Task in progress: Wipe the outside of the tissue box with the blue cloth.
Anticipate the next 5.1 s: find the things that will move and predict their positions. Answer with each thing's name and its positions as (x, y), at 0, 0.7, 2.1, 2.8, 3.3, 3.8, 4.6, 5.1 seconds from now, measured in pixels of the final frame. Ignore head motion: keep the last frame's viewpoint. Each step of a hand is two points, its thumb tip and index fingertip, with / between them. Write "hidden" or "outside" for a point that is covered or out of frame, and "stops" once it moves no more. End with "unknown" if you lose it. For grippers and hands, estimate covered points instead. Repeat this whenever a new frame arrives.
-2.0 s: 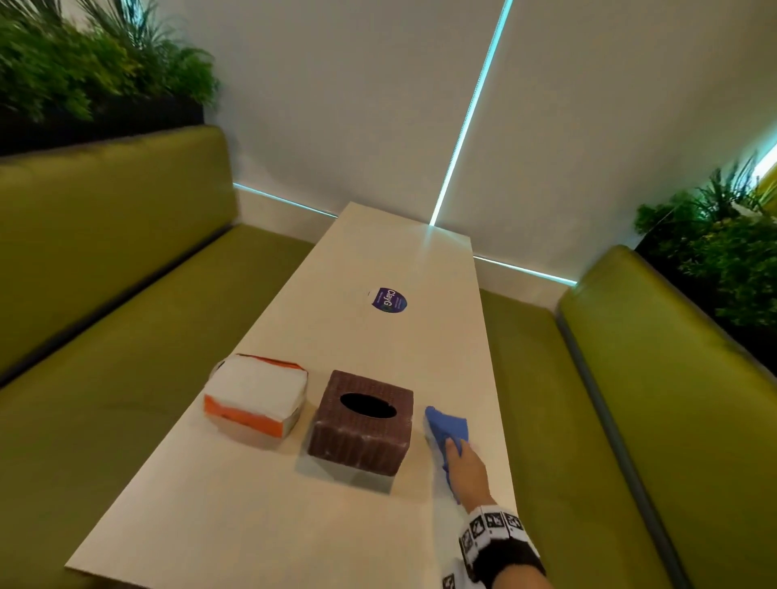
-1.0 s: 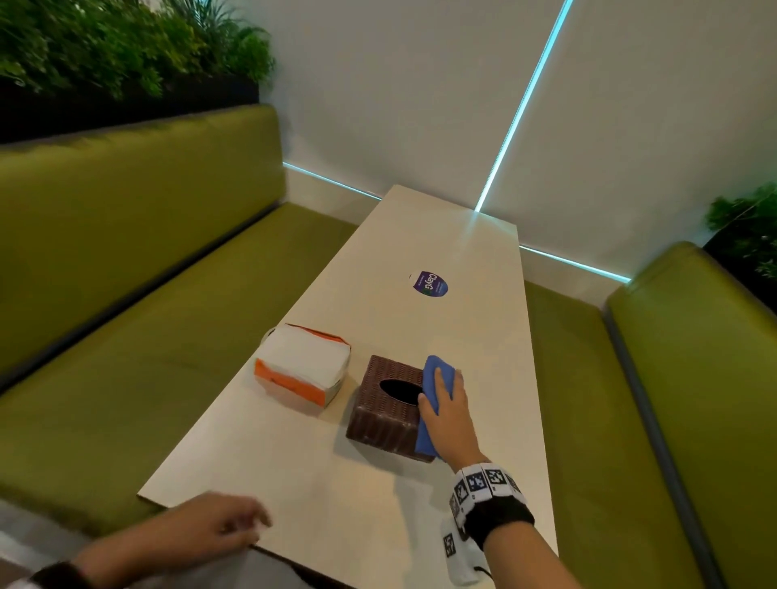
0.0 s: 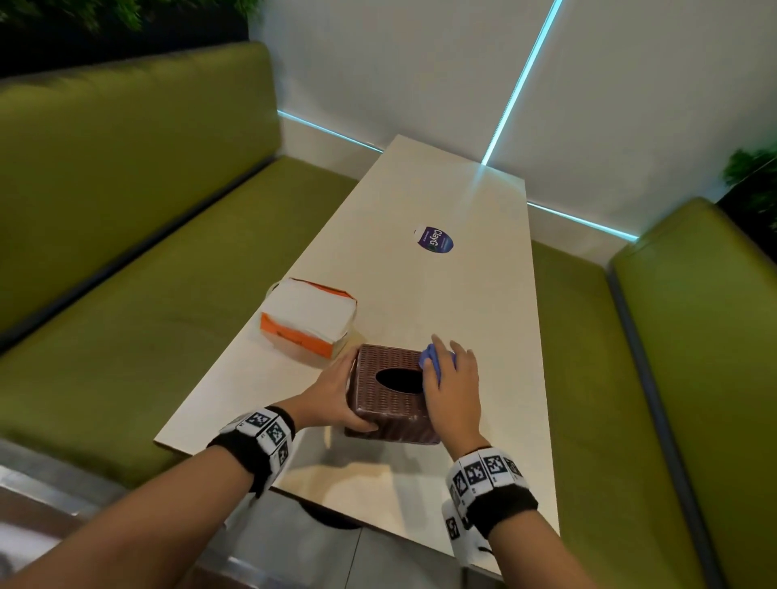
brown woven tissue box: (396, 393) (400, 393) (398, 391) (401, 389) (401, 389) (407, 390) (415, 391) (416, 389)
blue cloth: (436, 361) (386, 353) (434, 362) (417, 370) (437, 340) (397, 340) (405, 368) (402, 389)
right hand: (429, 362)/(432, 339) (387, 370)/(377, 340) (420, 372)/(427, 346) (410, 389)/(405, 365) (428, 348)/(428, 332) (386, 356)/(387, 334) (395, 389)/(393, 368) (409, 418)/(395, 396)

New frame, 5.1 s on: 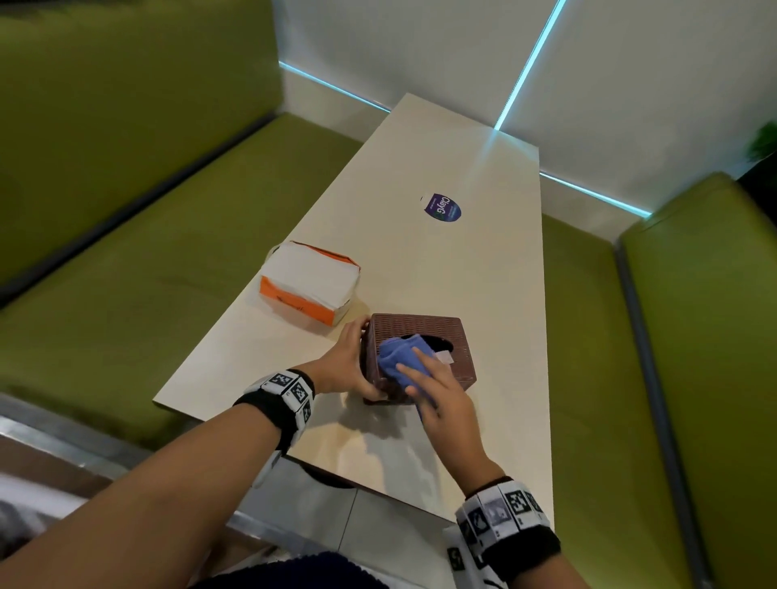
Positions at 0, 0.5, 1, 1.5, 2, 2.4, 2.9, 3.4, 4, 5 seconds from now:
blue cloth: (404, 358) (389, 360) (415, 358) (368, 340) (387, 354) (461, 330) (442, 317) (435, 318) (395, 323) (438, 317)
left hand: (387, 396)/(367, 315) (383, 395)/(366, 313) (385, 396)/(372, 314) (375, 383)/(372, 350) (383, 391)/(364, 315) (385, 398)/(372, 314) (380, 396)/(368, 311) (379, 396)/(370, 310) (378, 397)/(367, 313) (385, 399)/(368, 312)
right hand: (410, 387)/(397, 365) (402, 390)/(384, 374) (429, 377)/(414, 372) (363, 370)/(357, 345) (377, 387)/(376, 358) (452, 343)/(447, 325) (420, 329)/(425, 306) (394, 332)/(415, 306) (396, 342)/(388, 318) (426, 343)/(424, 320)

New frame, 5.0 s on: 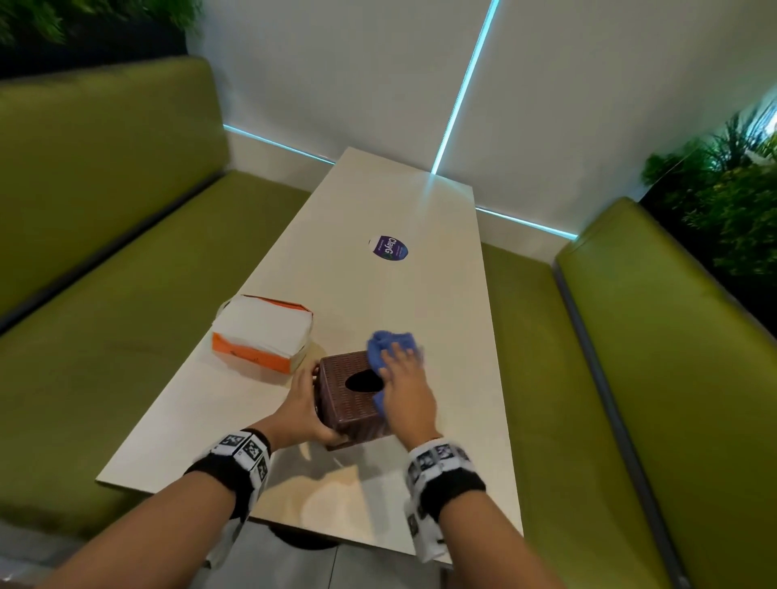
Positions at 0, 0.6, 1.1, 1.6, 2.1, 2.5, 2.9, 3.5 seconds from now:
brown woven tissue box: (363, 397) (379, 393) (374, 388) (370, 381) (374, 384) (378, 381) (365, 383) (366, 383)
blue cloth: (391, 352) (440, 403) (442, 394) (428, 347) (341, 343) (342, 345) (403, 342) (402, 341)
left hand: (347, 441)/(323, 356) (354, 390)/(346, 360) (338, 439)/(335, 339) (348, 414)/(342, 352) (344, 413)/(336, 352) (343, 409)/(338, 349) (346, 413)/(337, 355) (351, 414)/(340, 358)
right hand: (382, 378)/(378, 356) (447, 374)/(428, 381) (452, 367)/(429, 368) (436, 321)/(424, 324) (341, 356)/(337, 332) (324, 363)/(324, 333) (379, 343)/(383, 324) (380, 341)/(382, 327)

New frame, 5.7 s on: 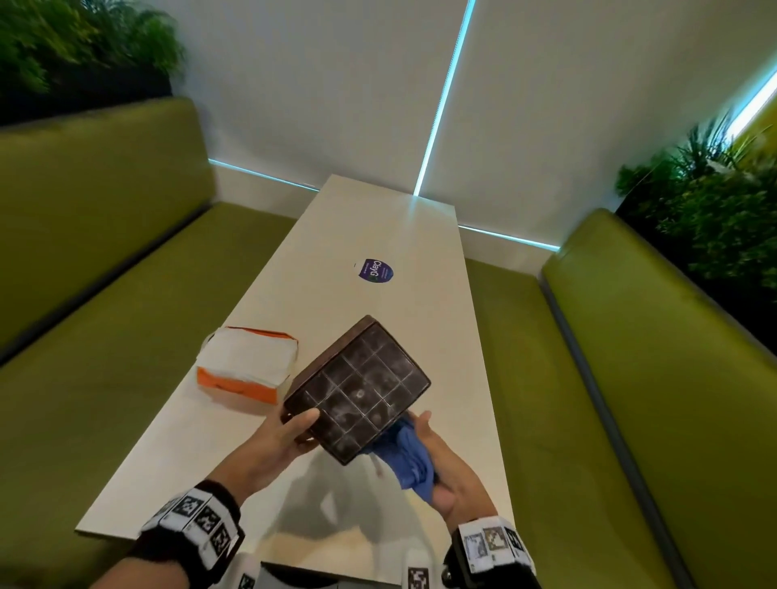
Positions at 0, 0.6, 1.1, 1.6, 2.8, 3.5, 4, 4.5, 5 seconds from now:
brown woven tissue box: (357, 389) (358, 417) (361, 407) (359, 406) (366, 408) (359, 406) (358, 407) (336, 386) (352, 391)
blue cloth: (406, 455) (422, 450) (405, 355) (381, 358) (367, 362) (383, 357) (387, 354) (418, 456) (424, 460)
left hand: (322, 421)/(323, 386) (350, 429)/(346, 358) (360, 431)/(339, 367) (369, 431)/(341, 367) (362, 432)/(339, 367) (366, 432)/(340, 369) (361, 438)/(339, 373) (310, 399)/(304, 366) (314, 422)/(314, 370)
right hand: (403, 417)/(382, 415) (380, 445)/(383, 391) (400, 343)/(410, 313) (379, 361)/(377, 344) (346, 383)/(350, 355) (375, 363)/(376, 341) (381, 365)/(377, 354) (433, 414)/(411, 420) (394, 443)/(390, 400)

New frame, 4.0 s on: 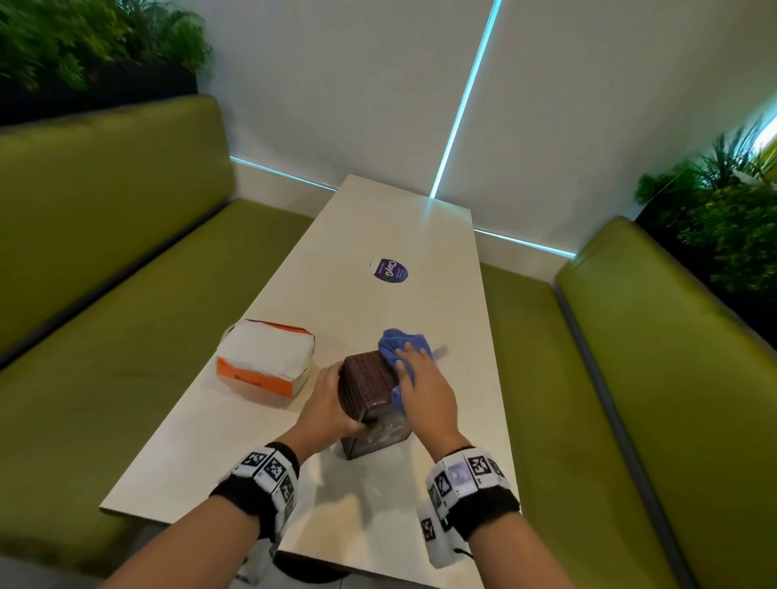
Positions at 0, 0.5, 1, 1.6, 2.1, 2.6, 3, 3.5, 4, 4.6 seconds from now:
brown woven tissue box: (373, 403) (354, 381) (369, 385) (373, 397) (385, 409) (382, 408) (368, 412) (373, 412) (371, 394) (375, 412)
blue cloth: (403, 352) (431, 454) (438, 456) (461, 417) (360, 377) (351, 379) (404, 372) (437, 412) (404, 461) (432, 449)
left hand: (375, 433)/(354, 369) (329, 392)/(322, 360) (334, 413)/(332, 365) (350, 422)/(339, 358) (352, 437)/(347, 376) (348, 428)/(338, 381) (353, 447)/(336, 381) (351, 451)/(339, 381) (342, 425)/(337, 384) (356, 429)/(355, 363)
right hand: (397, 362)/(393, 351) (447, 412)/(424, 418) (410, 438)/(405, 396) (436, 427)/(457, 378) (326, 401)/(337, 369) (325, 408)/(326, 380) (373, 382)/(377, 363) (439, 382)/(426, 388) (412, 418)/(398, 416) (397, 446)/(401, 394)

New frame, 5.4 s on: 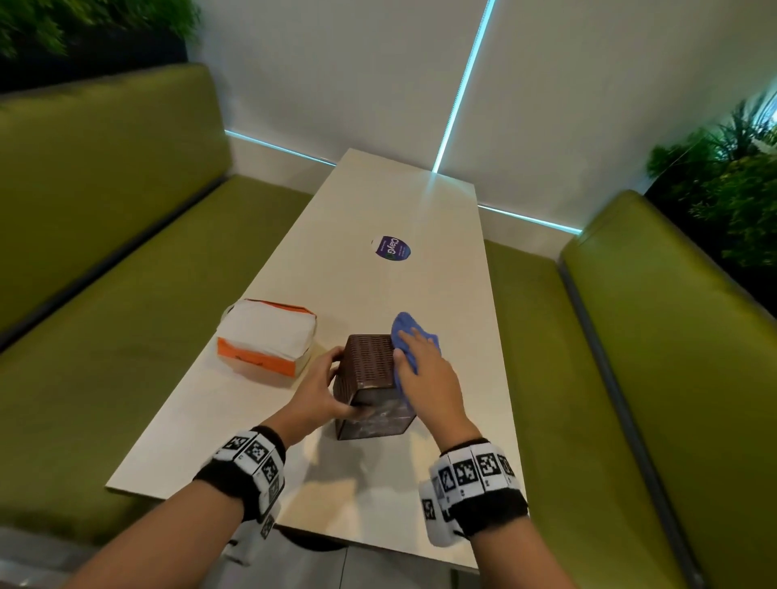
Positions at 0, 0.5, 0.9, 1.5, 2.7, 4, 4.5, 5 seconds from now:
brown woven tissue box: (374, 386) (373, 387) (382, 387) (371, 358) (368, 380) (368, 364) (379, 376) (382, 385)
blue cloth: (412, 342) (400, 338) (434, 370) (413, 436) (413, 348) (444, 392) (449, 399) (436, 406)
left hand: (373, 416)/(355, 353) (369, 415)/(352, 353) (371, 418)/(350, 357) (351, 389)/(354, 358) (370, 405)/(339, 334) (338, 358)/(342, 359) (341, 349)/(350, 364) (365, 421)/(350, 341)
right hand: (397, 350)/(397, 328) (373, 360)/(369, 339) (434, 355)/(426, 345) (398, 407)/(394, 381) (405, 346)/(394, 327) (444, 368)/(424, 352) (449, 368)/(429, 353) (446, 378)/(429, 369)

